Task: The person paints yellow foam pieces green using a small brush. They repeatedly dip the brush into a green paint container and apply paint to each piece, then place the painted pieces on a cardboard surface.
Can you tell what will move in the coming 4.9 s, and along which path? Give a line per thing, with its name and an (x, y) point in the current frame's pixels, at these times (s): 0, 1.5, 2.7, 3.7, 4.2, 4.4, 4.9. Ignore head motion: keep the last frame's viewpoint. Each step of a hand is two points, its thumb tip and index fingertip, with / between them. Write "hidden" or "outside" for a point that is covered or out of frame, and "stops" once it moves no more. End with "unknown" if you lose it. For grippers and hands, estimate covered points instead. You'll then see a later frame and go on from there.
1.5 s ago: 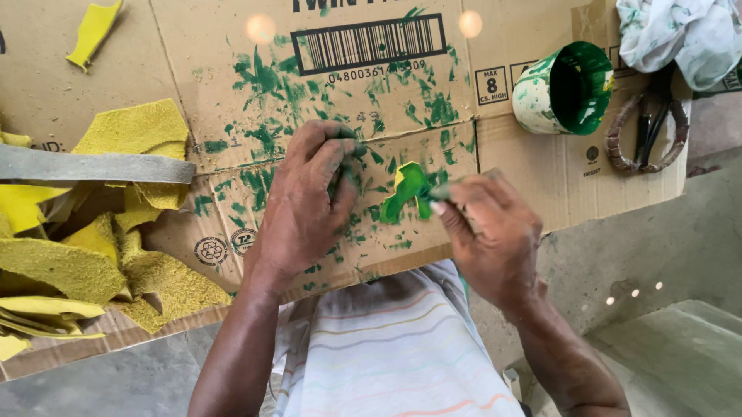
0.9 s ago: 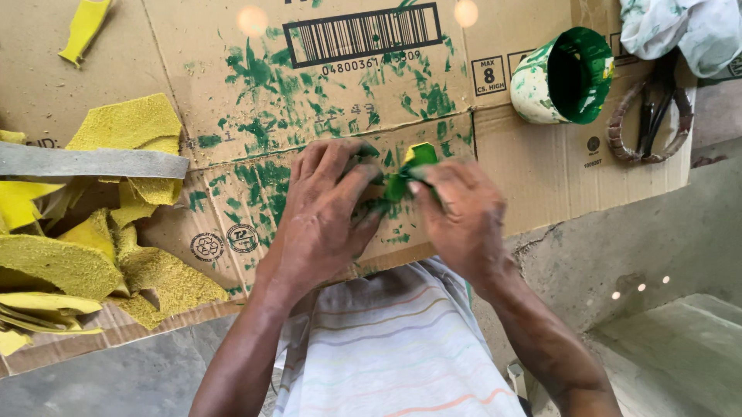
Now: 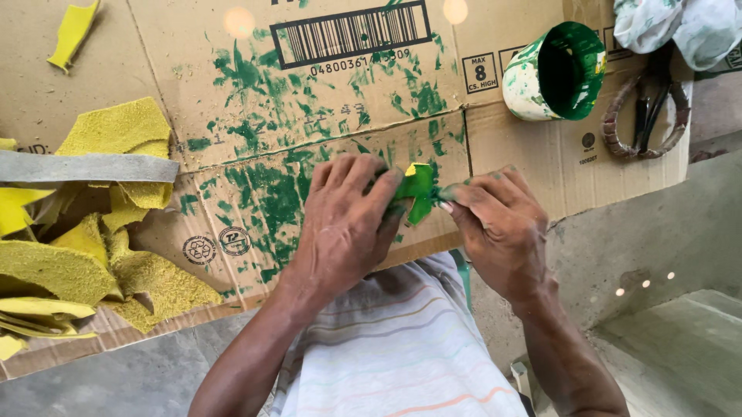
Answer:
green-stained paint dauber: (442, 196) (412, 156) (429, 128) (364, 201) (356, 217) (363, 211) (393, 201)
small forked green-painted foam piece: (416, 189) (383, 112) outside outside outside outside hidden
boot-shaped yellow foam piece: (116, 127) (116, 127) (116, 127) (131, 119) (222, 130) (223, 119) (325, 156)
long grey foam strip: (88, 168) (88, 168) (88, 168) (48, 169) (103, 172) (107, 184) (121, 175)
left hand: (399, 211)/(399, 175) (358, 143)/(353, 99) outside (170, 193)/(120, 117) (208, 149)/(181, 95) (222, 135)/(210, 117) (249, 148)/(205, 88)
right hand: (447, 202)/(449, 190) (413, 168)/(419, 150) (426, 141)/(438, 126) (366, 212)/(369, 197) (358, 228)/(363, 214) (366, 222)/(374, 207) (397, 211)/(405, 192)

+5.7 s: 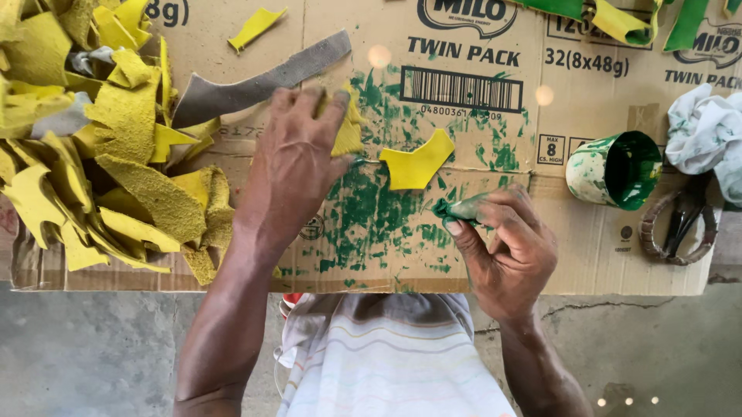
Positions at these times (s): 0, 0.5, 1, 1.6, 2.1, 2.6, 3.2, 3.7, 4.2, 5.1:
green-stained paint dauber: (450, 210) (458, 213) (455, 213) (463, 205) (542, 191) (498, 147) (522, 138) (606, 181) (627, 153) (637, 160)
boot-shaped yellow foam piece: (416, 163) (416, 163) (416, 163) (421, 164) (478, 167) (466, 161) (464, 162) (545, 79) (523, 162) (488, 169)
triangular yellow foam piece with ragged tail: (347, 130) (337, 150) (308, 163) stops
bunch of small yellow foam scraps: hidden (369, 141) (365, 147) (258, 30) stops
left hand: (355, 162)/(339, 94) (318, 143)/(320, 118) (335, 149)/(355, 120) (386, 164)/(396, 139) (434, 217)/(454, 164) (461, 243)/(464, 185) (436, 217)/(451, 188) (488, 150)/(504, 104) (487, 143)/(497, 132) (484, 177)/(490, 111)
right hand: (448, 220)/(460, 208) (455, 220)/(468, 208) (453, 222)/(465, 212) (462, 214)/(476, 206) (541, 198)/(551, 190) (503, 153)/(508, 145) (528, 141)/(528, 135) (612, 188)/(626, 176) (630, 155)/(630, 159) (645, 171)/(653, 160)

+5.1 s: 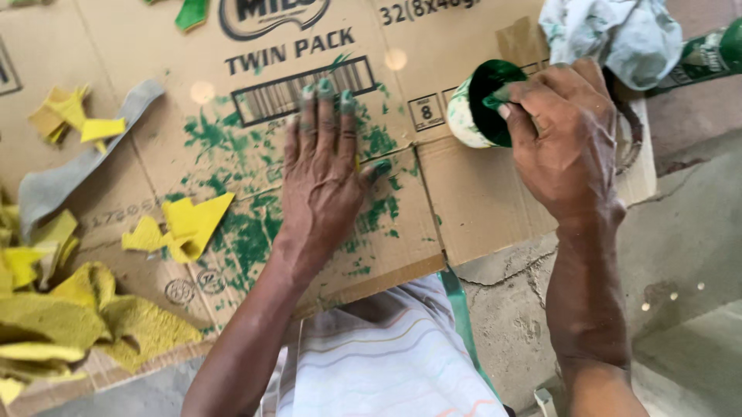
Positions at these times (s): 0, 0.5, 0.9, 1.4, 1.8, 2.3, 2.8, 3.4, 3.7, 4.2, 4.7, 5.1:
green-stained paint dauber: (497, 100) (515, 87) (475, 130) (458, 157) (343, 183) (338, 195) (339, 138) (326, 171) (329, 172) (321, 190) (339, 165) (339, 152)
boot-shaped yellow foam piece: (358, 166) (338, 181) (349, 179) (334, 173) (325, 170) (315, 170) (312, 176) (309, 177) (307, 175) (309, 168) (313, 180) (321, 181)
left hand: (372, 167)/(345, 102) (307, 196)/(296, 156) (337, 203)/(326, 161) (302, 205)/(296, 181) (301, 213)/(296, 188) (295, 211)/(288, 196) (292, 210)/(285, 197) (290, 214)/(280, 201) (284, 216)/(278, 197) (274, 220)/(272, 186) (297, 222)/(283, 197) (300, 220)/(285, 199)
right hand: (511, 108)/(510, 95) (531, 106)/(534, 93) (487, 139)/(495, 128) (462, 159)/(469, 151) (353, 189)/(351, 179) (348, 191)/(340, 180) (344, 152)/(345, 144) (331, 162)/(328, 156) (334, 173)/(329, 170) (338, 191)/(329, 189) (347, 172)/(338, 167) (348, 154)/(347, 147)

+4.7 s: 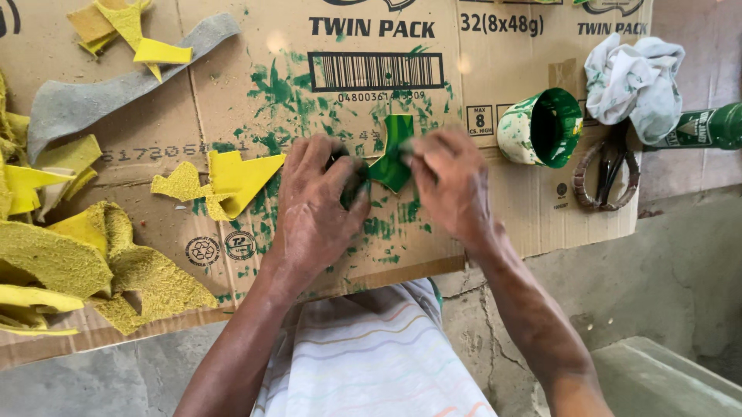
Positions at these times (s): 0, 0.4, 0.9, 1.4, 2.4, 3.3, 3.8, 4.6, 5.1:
green-stained paint dauber: (405, 148) (409, 135) (427, 117) (412, 171) (419, 128) (381, 186) (391, 204) (403, 251) (409, 231)
boot-shaped yellow foam piece: (393, 155) (398, 159) (400, 157) (397, 154) (399, 154) (399, 155) (390, 196) (393, 202) (403, 199)
left hand: (362, 195)/(358, 166) (363, 195)/(355, 169) (365, 194)/(359, 167) (363, 193)/(356, 165) (364, 194)/(357, 164) (330, 185)/(332, 153) (358, 231)/(350, 200) (368, 251)/(359, 211) (373, 237)/(368, 200)
right hand: (409, 157)/(405, 150) (416, 139)/(418, 132) (433, 130)/(436, 116) (414, 175)/(412, 168) (422, 142)/(420, 134) (384, 190)/(384, 185) (401, 211)/(401, 198) (416, 257)/(412, 244) (416, 236)/(418, 224)

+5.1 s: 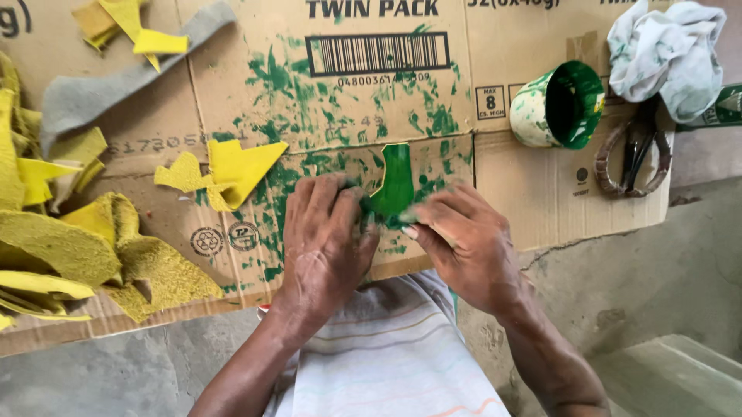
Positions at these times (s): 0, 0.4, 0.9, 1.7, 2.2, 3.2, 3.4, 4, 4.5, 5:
green-stained paint dauber: (402, 220) (394, 197) (368, 177) (373, 182) (370, 196) (362, 203) (358, 207) (351, 205) (389, 190) (531, 178)
boot-shaped yellow foam piece: (393, 186) (371, 123) outside outside outside outside outside outside hidden hidden
long grey foam strip: (133, 81) (133, 81) (133, 81) (133, 81) (133, 81) (68, 74) (28, 54) outside (4, 2) (394, 136)
bunch of small yellow foam scraps: (128, 24) (128, 24) (144, 48) (160, 71) (45, 47) stops
left hand: (368, 227)/(360, 189) (343, 171)/(335, 132) outside (157, 99)/(150, 56) (56, 109)/(19, 58) (42, 103)/(35, 62) (32, 101)/outside (105, 97)/(112, 55) (197, 85)/outside (400, 254)/(404, 224)
right hand: (410, 225)/(411, 213) (404, 205)/(409, 190) (375, 189)/(382, 170) (380, 192)/(384, 175) (377, 204)/(380, 190) (371, 212)/(374, 199) (368, 215)/(370, 202) (356, 217)/(358, 201) (397, 195)/(400, 182) (530, 180)/(551, 166)

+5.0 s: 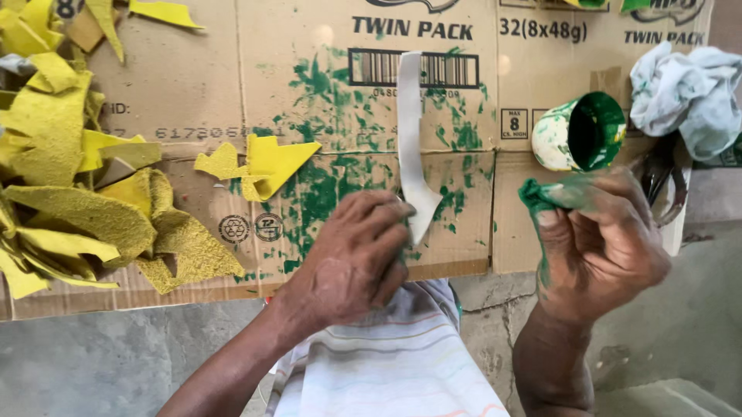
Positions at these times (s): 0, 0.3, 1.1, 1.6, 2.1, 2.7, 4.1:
green-stained paint dauber: (537, 195) (531, 195) (500, 184) (408, 179) (438, 83) (434, 95) (448, 79)
long grey foam strip: (410, 145) (422, 135) (451, 134) (418, 143) (416, 141) (415, 149) (419, 139)
left hand: (404, 259)/(411, 231) (443, 177)/(427, 108) (404, 229)/(419, 204) (384, 255)/(398, 227) (375, 250)/(398, 214) stops
right hand: (536, 196)/(557, 185) (534, 196)/(554, 183) (507, 188)/(517, 178) (415, 182)/(414, 171) (441, 94)/(441, 85) (437, 101)/(437, 92) (451, 89)/(453, 80)

